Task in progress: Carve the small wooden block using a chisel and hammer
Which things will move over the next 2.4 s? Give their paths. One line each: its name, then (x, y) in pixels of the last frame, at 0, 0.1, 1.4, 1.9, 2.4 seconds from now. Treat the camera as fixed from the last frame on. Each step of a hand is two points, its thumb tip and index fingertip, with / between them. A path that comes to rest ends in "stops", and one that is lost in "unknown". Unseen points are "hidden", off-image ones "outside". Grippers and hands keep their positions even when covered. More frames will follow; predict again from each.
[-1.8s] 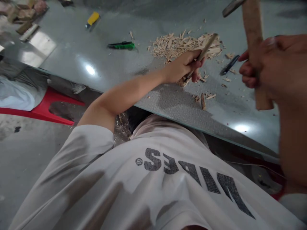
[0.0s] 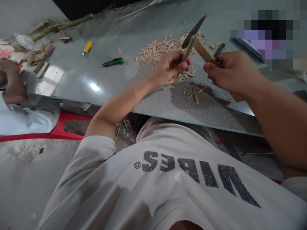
wooden-handled hammer: (205, 53) (204, 55) (198, 57) (196, 59) (199, 57)
wooden-handled chisel: (186, 55) (187, 55) hidden hidden (171, 34)
small carved wooden block: (173, 80) (173, 80) hidden hidden (169, 73)
right hand: (201, 68)/(211, 76) (201, 69)/(212, 76) (198, 72)/(208, 78) (195, 74)/(206, 79) (200, 72)/(208, 79)

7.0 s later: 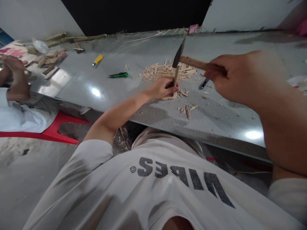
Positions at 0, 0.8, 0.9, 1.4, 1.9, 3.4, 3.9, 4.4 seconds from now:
wooden-handled hammer: hidden (214, 41) (199, 64) (245, 22) (199, 62) hidden (252, 27) (218, 59)

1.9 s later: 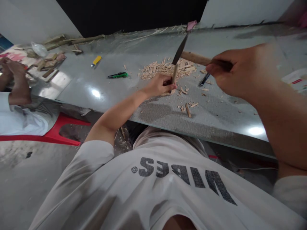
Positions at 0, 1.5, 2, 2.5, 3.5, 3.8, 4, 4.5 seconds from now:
wooden-handled hammer: (198, 59) hidden (252, 21) (218, 55) (224, 52) (210, 59) (203, 64) (224, 49)

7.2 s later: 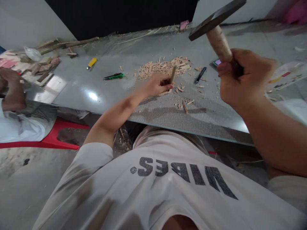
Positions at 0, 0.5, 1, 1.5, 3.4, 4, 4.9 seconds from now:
wooden-handled hammer: (220, 44) (200, 62) (251, 28) (198, 64) (202, 56) (211, 51) (202, 58)
right hand: (210, 69)/(213, 71) (200, 75)/(209, 76) (231, 51)/(223, 53) (195, 75)/(209, 79) (202, 77)/(207, 77) (208, 71)/(210, 67) (203, 76)/(205, 70)

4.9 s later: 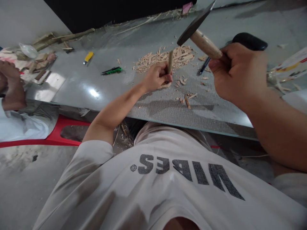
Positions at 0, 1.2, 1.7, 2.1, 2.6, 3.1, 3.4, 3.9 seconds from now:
wooden-handled hammer: (206, 45) (198, 53) (203, 47) (215, 38) (208, 49) (216, 42) (203, 49) (204, 49)
wooden-handled chisel: (169, 68) (170, 69) (170, 70) (170, 71) (170, 72) (170, 70) (169, 72) (169, 61)
left hand: (178, 73)/(169, 76) (174, 78)/(169, 77) (173, 80)/(169, 77) (179, 80)/(170, 78) (178, 81)/(170, 78) (177, 79)/(169, 78) (176, 79)/(169, 79) (189, 73)/(186, 76)
right hand: (207, 65)/(210, 59) (200, 69)/(204, 62) (204, 64)/(209, 59) (208, 61)/(210, 56) (206, 62)/(209, 56) (209, 64)/(210, 58) (201, 66)/(205, 59) (203, 65)/(207, 57)

